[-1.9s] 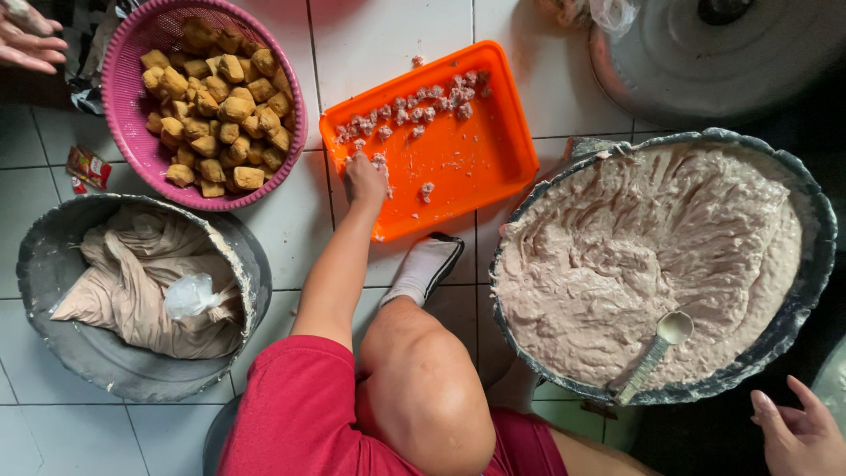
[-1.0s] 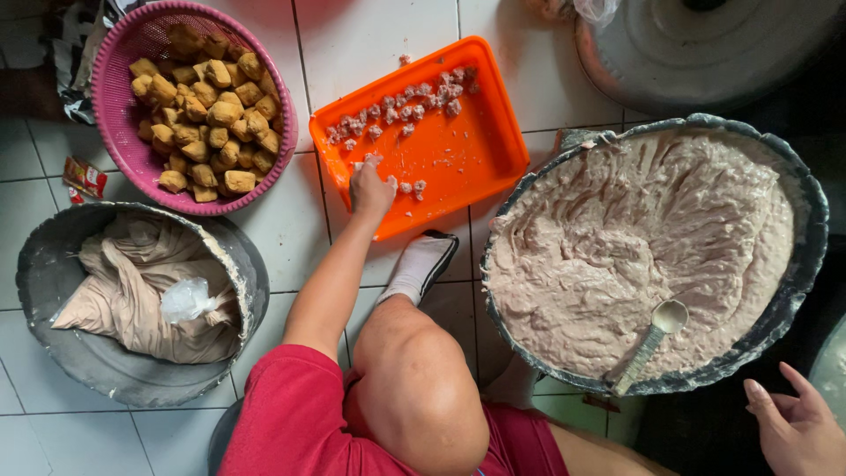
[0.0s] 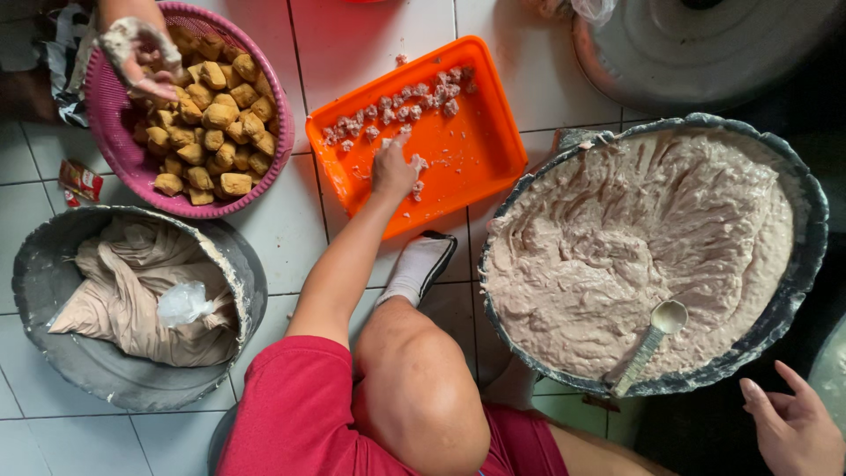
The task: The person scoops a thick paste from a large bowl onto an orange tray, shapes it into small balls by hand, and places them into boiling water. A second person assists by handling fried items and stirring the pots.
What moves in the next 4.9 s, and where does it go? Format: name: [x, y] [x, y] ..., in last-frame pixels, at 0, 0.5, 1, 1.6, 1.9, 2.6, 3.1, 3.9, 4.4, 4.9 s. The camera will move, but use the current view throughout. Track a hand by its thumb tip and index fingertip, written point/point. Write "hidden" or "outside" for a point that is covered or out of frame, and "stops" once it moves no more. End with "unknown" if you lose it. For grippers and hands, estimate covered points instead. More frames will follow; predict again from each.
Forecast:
left hand: [417, 157]/[407, 136] [410, 139]/[407, 127] [405, 134]/[403, 113] [467, 163]/[472, 136] [430, 124]/[422, 102] [462, 175]/[461, 147] [410, 125]/[403, 113] [439, 116]/[423, 95] [489, 147]/[478, 123] [444, 106]/[444, 85]

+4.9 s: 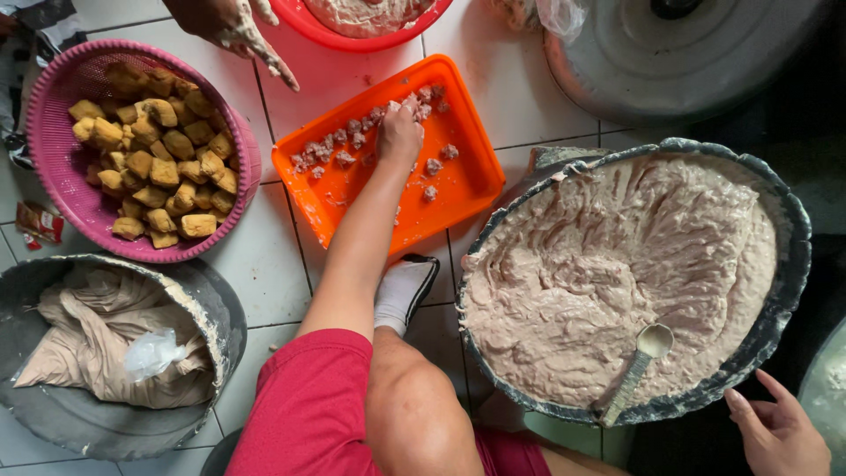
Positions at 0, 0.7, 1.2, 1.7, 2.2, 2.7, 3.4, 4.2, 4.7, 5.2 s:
left hand: [414, 126]/[413, 105] [425, 132]/[419, 110] [446, 138]/[445, 128] [422, 118]/[410, 95] [478, 178]/[468, 152] [433, 106]/[431, 95] [455, 115]/[448, 97] [401, 102]/[396, 87] [433, 178]/[428, 167] [380, 163]/[374, 153]
right hand: [729, 397]/[766, 385] [731, 397]/[766, 384] [727, 395]/[766, 381] [730, 394]/[766, 378] [729, 392]/[763, 376] [731, 392]/[765, 377] [735, 390]/[772, 376] [733, 376]/[770, 366] stops

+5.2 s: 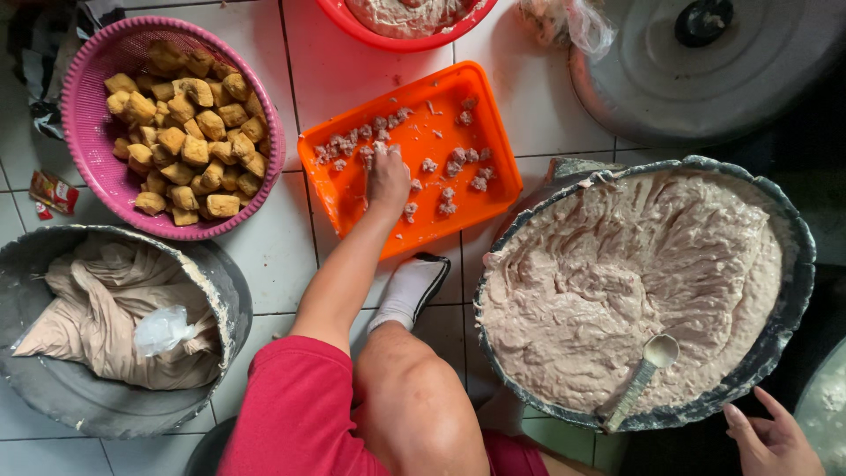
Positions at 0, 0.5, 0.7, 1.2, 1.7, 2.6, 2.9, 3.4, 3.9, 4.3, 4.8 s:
left hand: [403, 161]/[397, 150] [391, 192]/[378, 185] [379, 163]/[359, 146] [406, 159]/[387, 146] [412, 150]/[401, 127] [412, 128]/[414, 117] [399, 131]/[403, 101] [382, 132]/[383, 120] [366, 146]/[370, 121] [382, 147]/[376, 132] [403, 187]/[392, 163]

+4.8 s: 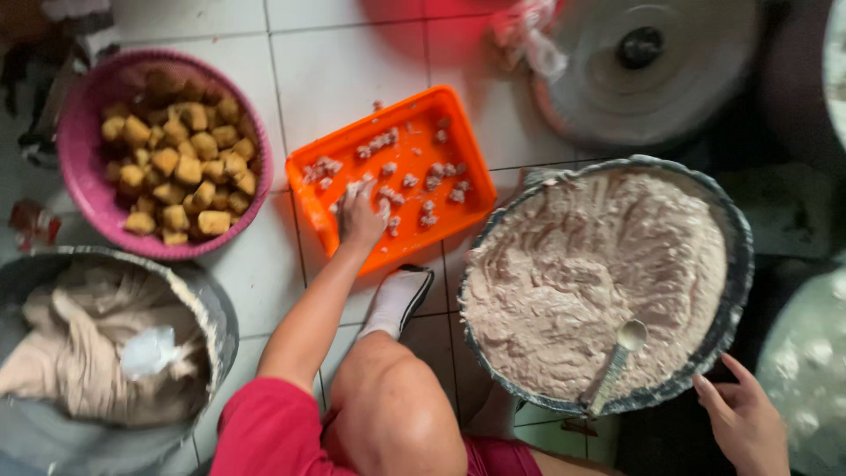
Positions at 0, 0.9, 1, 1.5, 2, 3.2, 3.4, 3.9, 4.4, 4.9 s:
left hand: [382, 205]/[370, 184] [437, 343]/[438, 294] [496, 382]/[506, 330] [600, 430]/[625, 387] [584, 401]/[605, 371] [606, 423]/[631, 388] [612, 427]/[638, 389] [603, 422]/[630, 383] [623, 425]/[627, 417] [633, 415]/[637, 409]
right hand: [699, 377]/[731, 359] outside outside outside outside/[837, 395] [844, 430]/outside [822, 420]/outside outside [807, 406]/outside [793, 402]/[832, 393]

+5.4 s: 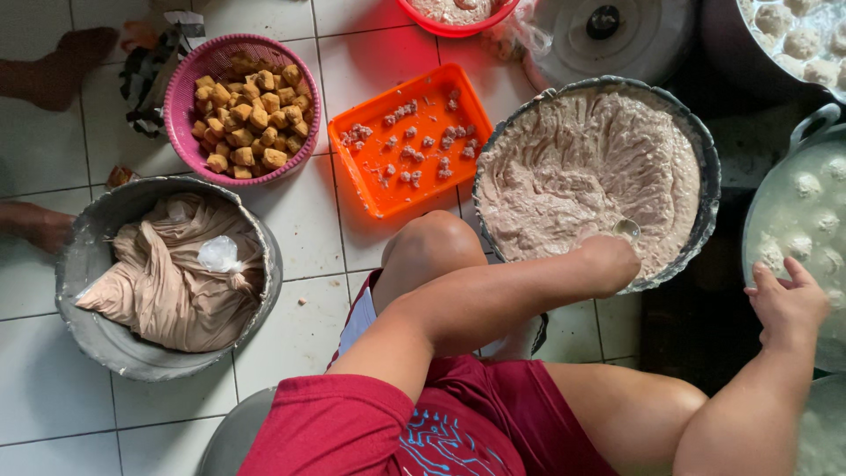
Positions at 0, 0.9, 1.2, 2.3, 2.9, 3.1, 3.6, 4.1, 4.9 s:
left hand: [610, 277]/[612, 276] [603, 228]/[606, 227] [463, 107]/[463, 83] [404, 109]/[407, 104] [434, 130]/[436, 104] [470, 144]/[473, 112] [545, 225]/[553, 203] [586, 250]/[603, 236] [605, 252]/[621, 244]
right hand: [757, 268]/[788, 260] [744, 269]/[772, 258] [746, 258]/[777, 244] [737, 241]/[763, 235] [675, 203]/[706, 169] [663, 232]/[703, 188] [667, 265]/[695, 228] [643, 246]/[671, 211] [640, 231]/[671, 192]

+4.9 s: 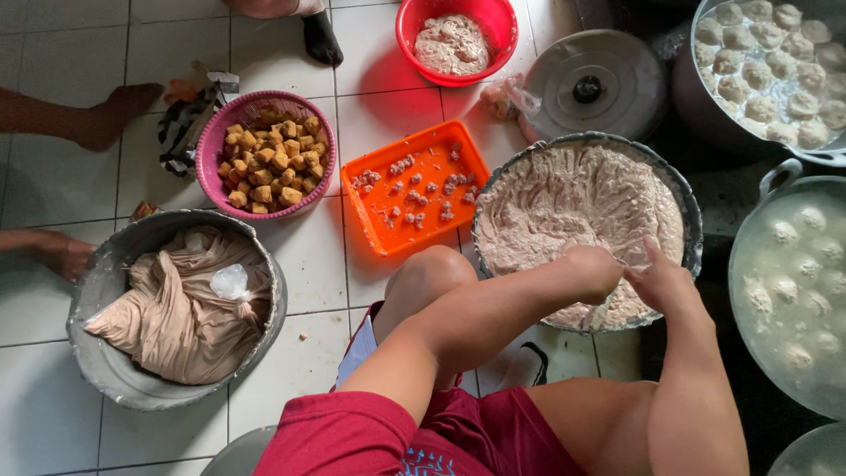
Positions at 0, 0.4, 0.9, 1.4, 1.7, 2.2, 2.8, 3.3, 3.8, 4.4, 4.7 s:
metal spoon: [599, 315] [599, 315] [599, 315] [599, 315] [599, 315] [600, 307] [681, 261] [804, 293] outside outside outside
left hand: [592, 290]/[606, 284] [591, 287]/[605, 280] [595, 284]/[603, 281] [593, 287]/[602, 283] [593, 285]/[598, 280] [595, 289]/[601, 283] [586, 281]/[595, 273] [589, 287]/[602, 277] [580, 290]/[615, 266] [572, 290]/[605, 265] [567, 283]/[597, 258]
right hand: [624, 272]/[651, 237] [624, 271]/[652, 234] [626, 272]/[654, 234] [628, 276]/[656, 243] [614, 296]/[628, 298] [587, 311]/[610, 308] [716, 287]/[730, 287] outside/[843, 339] outside outside outside

